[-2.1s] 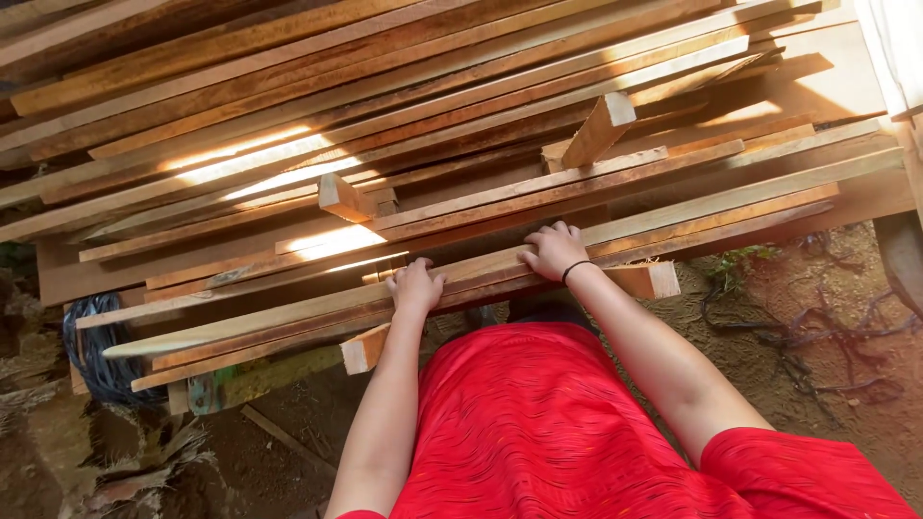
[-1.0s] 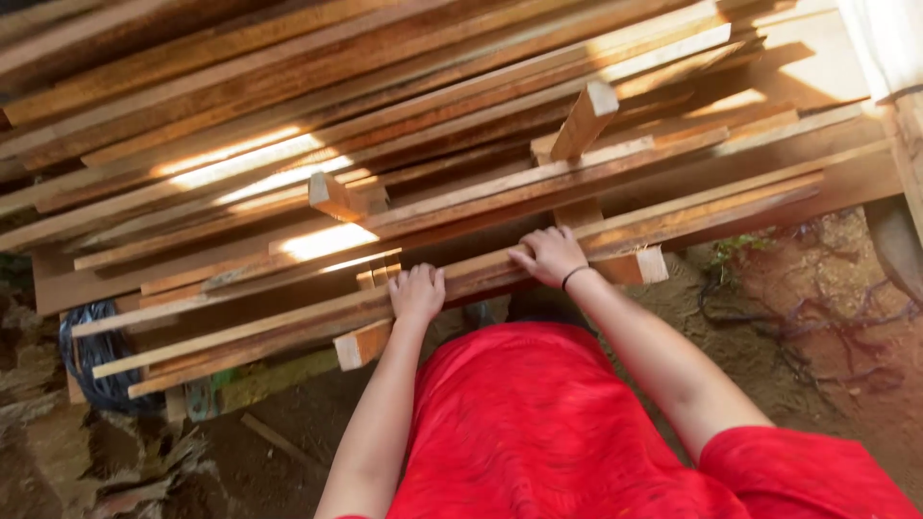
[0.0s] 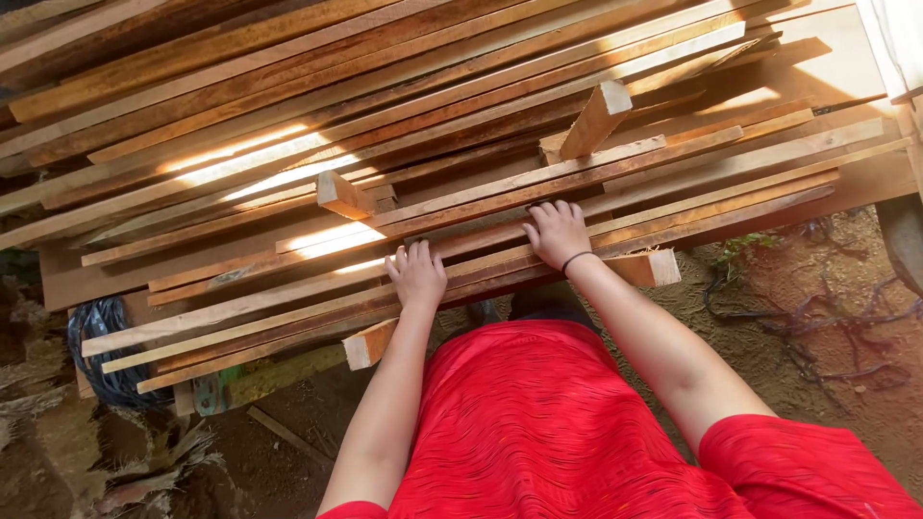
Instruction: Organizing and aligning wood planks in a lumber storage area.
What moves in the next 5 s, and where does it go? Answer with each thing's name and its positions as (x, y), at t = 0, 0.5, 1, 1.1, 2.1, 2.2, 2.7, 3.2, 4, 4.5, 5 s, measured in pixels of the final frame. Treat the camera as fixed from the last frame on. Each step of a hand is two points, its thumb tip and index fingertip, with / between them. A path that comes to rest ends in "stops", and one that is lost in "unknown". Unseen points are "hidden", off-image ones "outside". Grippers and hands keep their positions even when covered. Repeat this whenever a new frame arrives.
brown plank with paint-stained tip: (479, 206) (479, 206) (479, 206) (479, 206) (479, 206) (479, 206) hidden hidden (481, 216) (494, 253) (507, 264)
left hand: (437, 257)/(425, 243) (441, 256)/(433, 243) (441, 249)/(435, 250) (441, 250)/(433, 255) (443, 262)/(440, 248) (444, 261)/(440, 248) (449, 248)/(439, 256) (448, 259)/(441, 244) (443, 245)/(434, 225) (456, 281)/(450, 262) (464, 288)/(455, 270)
right hand: (525, 227)/(531, 210) (528, 231)/(531, 218) (513, 231)/(527, 224) (510, 232)/(525, 229) (517, 238)/(524, 222) (516, 237)/(522, 222) (507, 241)/(524, 232) (513, 247)/(519, 224) (517, 218)/(515, 201) (546, 253)/(546, 230) (550, 262)/(553, 238)

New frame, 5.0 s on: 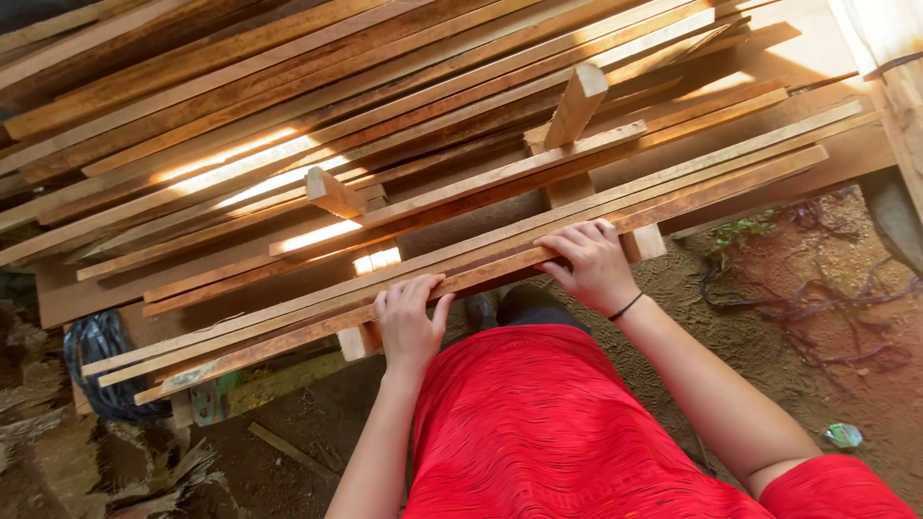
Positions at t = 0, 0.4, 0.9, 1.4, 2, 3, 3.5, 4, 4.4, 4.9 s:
brown plank with paint-stained tip: (493, 270) (486, 274) (483, 285) stops
left hand: (454, 295)/(444, 276) (457, 296)/(449, 277) (441, 311)/(436, 291) (446, 312)/(438, 286) (451, 313)/(445, 296) (452, 311)/(447, 295) (441, 322)/(435, 305) (438, 316)/(438, 297) stops
right hand: (540, 266)/(542, 241) (533, 271)/(533, 249) (534, 279)/(529, 264) (535, 281)/(527, 260) (531, 286)/(524, 273) (528, 290)/(526, 267) (531, 295)/(524, 276) (527, 289)/(522, 273) stops

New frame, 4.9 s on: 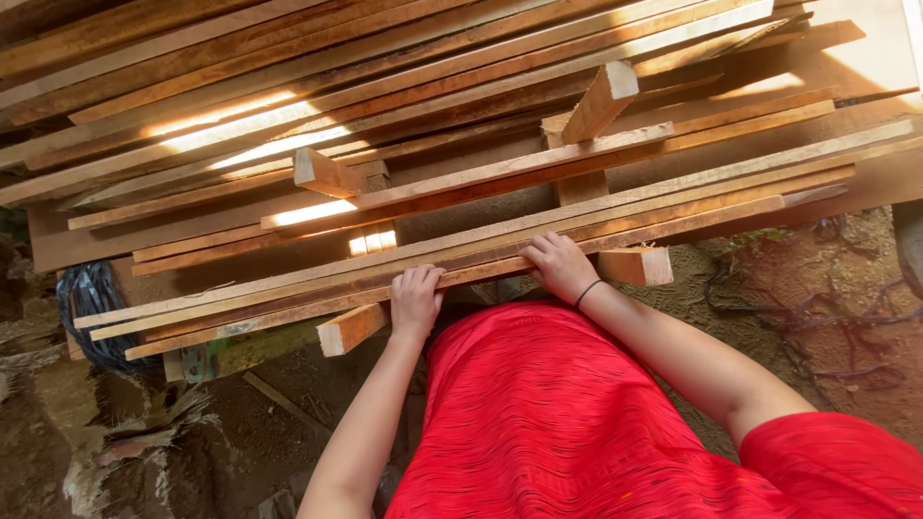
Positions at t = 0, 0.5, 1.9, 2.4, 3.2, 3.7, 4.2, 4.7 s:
long orange plank with dark knot: (485, 189) (485, 189) (492, 206) (501, 211) (498, 229) (497, 249) (498, 249) (488, 249)
left hand: (441, 290)/(443, 273) (460, 272)/(448, 269) (440, 225)/(427, 219) (439, 221)/(432, 226) (438, 248)/(433, 234) (439, 268)/(434, 254) (439, 273)/(436, 252) (447, 269)/(439, 254)
right hand: (534, 270)/(530, 256) (513, 270)/(521, 245) (515, 206)/(523, 190) (514, 214)/(526, 199) (515, 235)/(517, 208) (514, 252)/(515, 235) (510, 259)/(511, 237) (509, 264)/(505, 238)

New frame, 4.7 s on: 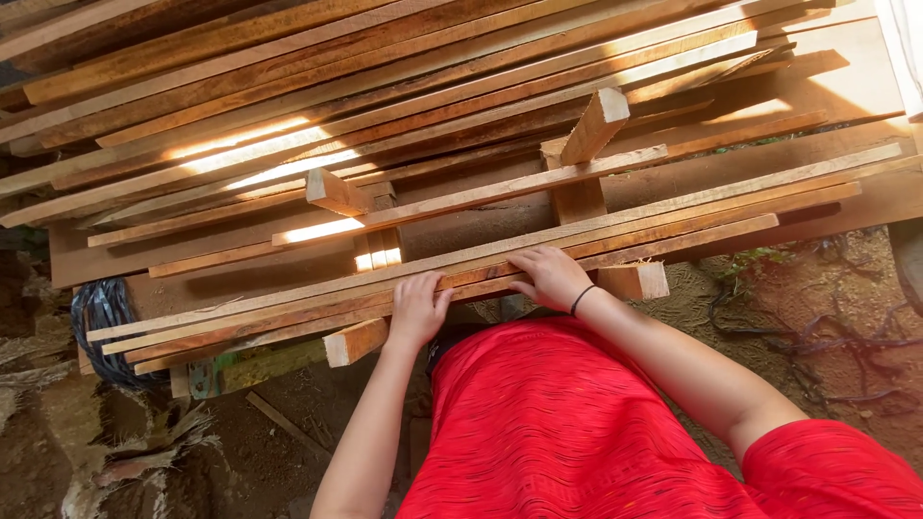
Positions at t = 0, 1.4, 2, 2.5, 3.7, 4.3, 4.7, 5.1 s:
short pale plank: (470, 196) (470, 196) (470, 196) (470, 196) (477, 224) (481, 245) (481, 256) (481, 265)
left hand: (452, 290)/(445, 275) (458, 314)/(439, 277) (460, 313)/(442, 277) (454, 291)/(442, 277) (439, 249)/(433, 234) (439, 247)/(436, 251) (445, 268)/(439, 255) (444, 271)/(442, 269)
right hand: (513, 285)/(509, 260) (534, 295)/(528, 258) (533, 296)/(527, 258) (514, 289)/(523, 258) (494, 226)/(499, 212) (504, 231)/(516, 232) (511, 258)/(516, 236) (509, 265)/(515, 252)

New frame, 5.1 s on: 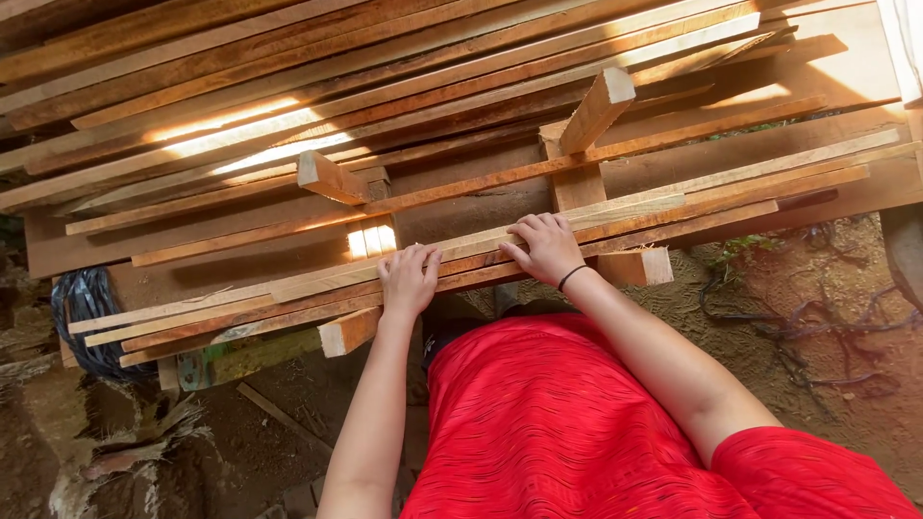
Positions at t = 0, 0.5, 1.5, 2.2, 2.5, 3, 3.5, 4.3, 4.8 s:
long pale plank with square ends: (485, 242) (485, 242) (485, 242) (485, 242) (485, 242) (485, 242) (485, 242) (441, 261) (430, 201)
brown plank with paint-stained tip: (487, 274) (487, 274) (487, 274) (487, 274) (487, 274) (487, 274) (487, 274) (477, 290) (471, 236)
long orange plank with dark knot: (493, 258) (493, 258) (493, 258) (493, 258) (493, 258) (493, 258) (493, 258) (465, 279) (451, 226)
short pale plank: (477, 245) (475, 243) (480, 243) (480, 243) (480, 243) (480, 243) (480, 243) (476, 263) (469, 209)
long orange-brown plank: (475, 183) (475, 183) (483, 199) (491, 206) (494, 221) (492, 228) (489, 231) (458, 253) (451, 194)
left hand: (439, 253)/(436, 251) (442, 258)/(429, 253) (437, 223)/(426, 203) (430, 219)/(424, 211) (434, 235)/(429, 230) (450, 251)/(437, 234) (445, 242)/(438, 235) (440, 290)/(459, 279) (427, 240)/(451, 230)
right hand: (505, 246)/(512, 232) (495, 259)/(508, 229) (511, 195)/(516, 179) (504, 203)/(515, 190) (502, 223)/(514, 205) (498, 262)/(512, 216) (492, 272)/(511, 217) (538, 286)/(519, 228) (531, 238)/(517, 172)

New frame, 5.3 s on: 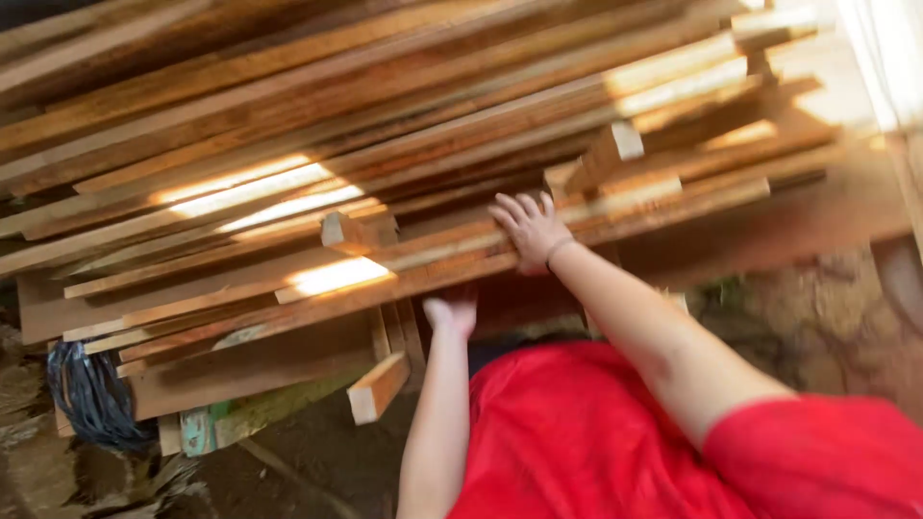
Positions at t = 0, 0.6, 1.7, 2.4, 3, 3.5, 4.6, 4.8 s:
long pale plank with square ends: (459, 234) (494, 245) stops
brown plank with paint-stained tip: (487, 265) (491, 275) (541, 306) (516, 319) (514, 318) (506, 307) (497, 317) (500, 322)
long orange plank with dark knot: (479, 255) (505, 269) stops
long orange-brown plank: (469, 229) (503, 242) stops
left hand: (424, 284)/(449, 271) (441, 300)/(434, 277) (461, 337)/(448, 321) (465, 338)/(449, 326) (452, 303)/(441, 311) (451, 317)/(449, 315) (463, 336)/(452, 316) (463, 319)/(445, 295)
right hand: (523, 268)/(498, 210) (498, 297)/(503, 246) (553, 321)/(555, 292) (533, 336)/(532, 299) (528, 281)/(539, 286) (531, 296)/(538, 289) (527, 311)/(532, 295) (525, 300)/(531, 275)

